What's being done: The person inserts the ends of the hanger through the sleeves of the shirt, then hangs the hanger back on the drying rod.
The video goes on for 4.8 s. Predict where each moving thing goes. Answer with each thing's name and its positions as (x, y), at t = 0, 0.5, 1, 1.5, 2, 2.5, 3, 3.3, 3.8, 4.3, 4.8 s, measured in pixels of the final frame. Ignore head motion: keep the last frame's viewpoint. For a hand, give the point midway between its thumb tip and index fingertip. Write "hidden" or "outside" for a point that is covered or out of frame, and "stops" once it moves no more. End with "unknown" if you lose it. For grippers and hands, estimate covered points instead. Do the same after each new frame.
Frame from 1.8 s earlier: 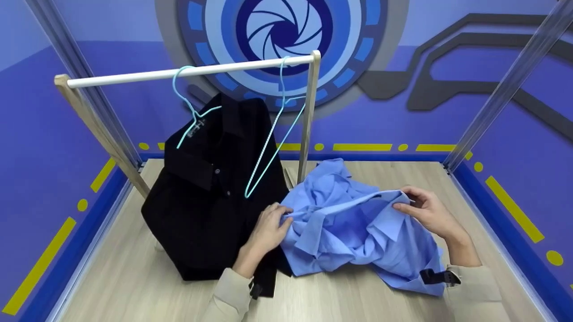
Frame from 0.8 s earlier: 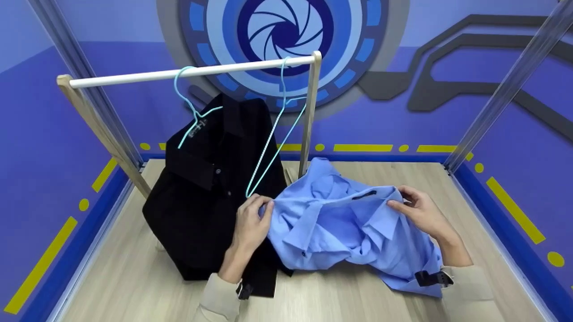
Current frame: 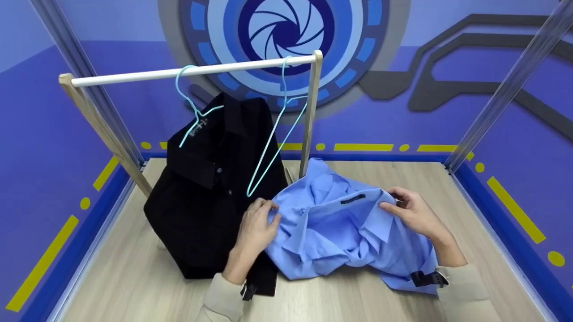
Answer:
left hand: (282, 215) (303, 218) (307, 221) (301, 209) (293, 203) (286, 199) (283, 198) (279, 197) (281, 197) (284, 198) (289, 201)
right hand: (381, 204) (377, 206) (374, 209) (371, 216) (380, 232) (407, 254) (418, 201) (424, 187) (424, 193) (404, 196) (375, 196)

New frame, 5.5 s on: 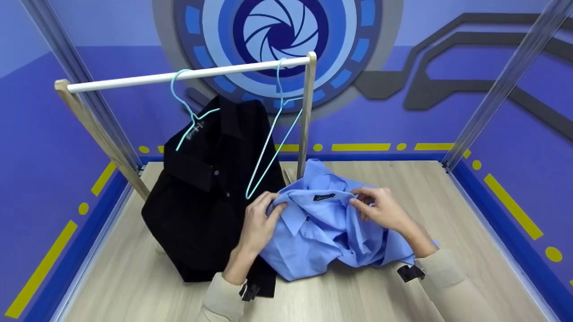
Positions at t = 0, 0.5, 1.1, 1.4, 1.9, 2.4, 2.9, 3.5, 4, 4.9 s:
left hand: (289, 205) (290, 203) (290, 202) (287, 199) (286, 197) (282, 196) (282, 198) (284, 203) (276, 207) (245, 182)
right hand: (352, 202) (358, 196) (361, 192) (362, 189) (358, 194) (360, 221) (370, 208) (380, 197) stops

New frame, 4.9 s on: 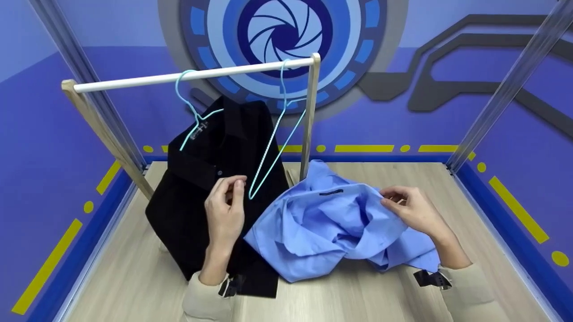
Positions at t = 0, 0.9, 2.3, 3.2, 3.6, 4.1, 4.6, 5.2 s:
turquoise wire hanger: (281, 133) (282, 132) (279, 134) (271, 133) (265, 131) (260, 134) (257, 143) (255, 154)
left hand: (248, 182) (264, 168) (256, 167) (244, 170) (237, 173) (230, 179) (225, 187) (214, 195)

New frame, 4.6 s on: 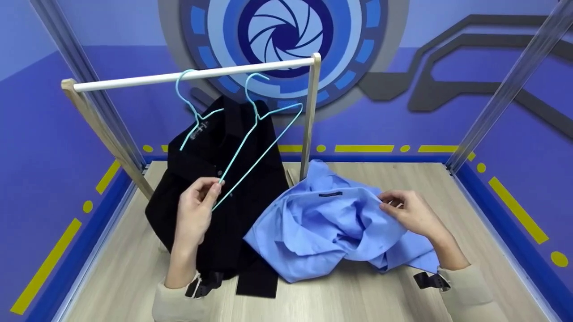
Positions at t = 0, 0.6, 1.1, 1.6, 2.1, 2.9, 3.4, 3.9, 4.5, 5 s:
turquoise wire hanger: (257, 143) (255, 154) (247, 162) (247, 174) (252, 181) (270, 192) (288, 203) (304, 207) (319, 206) (326, 206)
left hand: (225, 187) (214, 195) (201, 201) (194, 206) (194, 210) (205, 215) (223, 219) (242, 221) (260, 220) (267, 221)
right hand: (380, 206) (381, 206) (380, 206) (380, 206) (380, 206) (381, 205) (379, 202) (378, 202) (373, 202) (369, 202)

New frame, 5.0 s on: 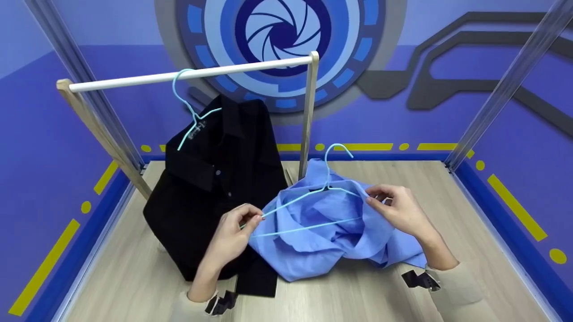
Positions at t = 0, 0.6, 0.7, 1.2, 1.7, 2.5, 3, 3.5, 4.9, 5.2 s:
turquoise wire hanger: (325, 205) (331, 204) (331, 204) (337, 201) (340, 200) (344, 198) (347, 200) (349, 202) (357, 198) (357, 198)
left hand: (266, 220) (274, 218) (275, 218) (282, 218) (285, 216) (288, 218) (289, 218) (290, 219) (278, 215) (282, 222)
right hand: (368, 200) (362, 199) (362, 198) (357, 198) (354, 197) (352, 191) (356, 189) (357, 190) (364, 190) (365, 189)

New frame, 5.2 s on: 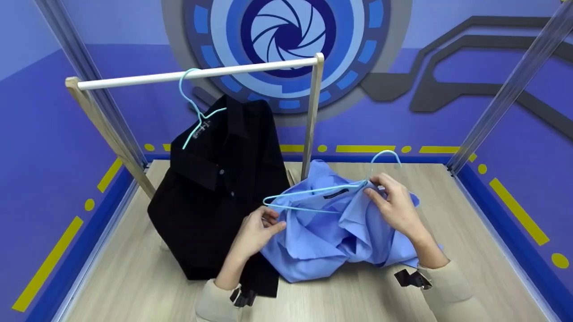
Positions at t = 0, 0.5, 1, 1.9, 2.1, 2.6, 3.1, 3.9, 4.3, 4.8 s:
left hand: (285, 223) (293, 230) (284, 220) (275, 208) (273, 206) (271, 200) (271, 198) (274, 200) (277, 201) (283, 210)

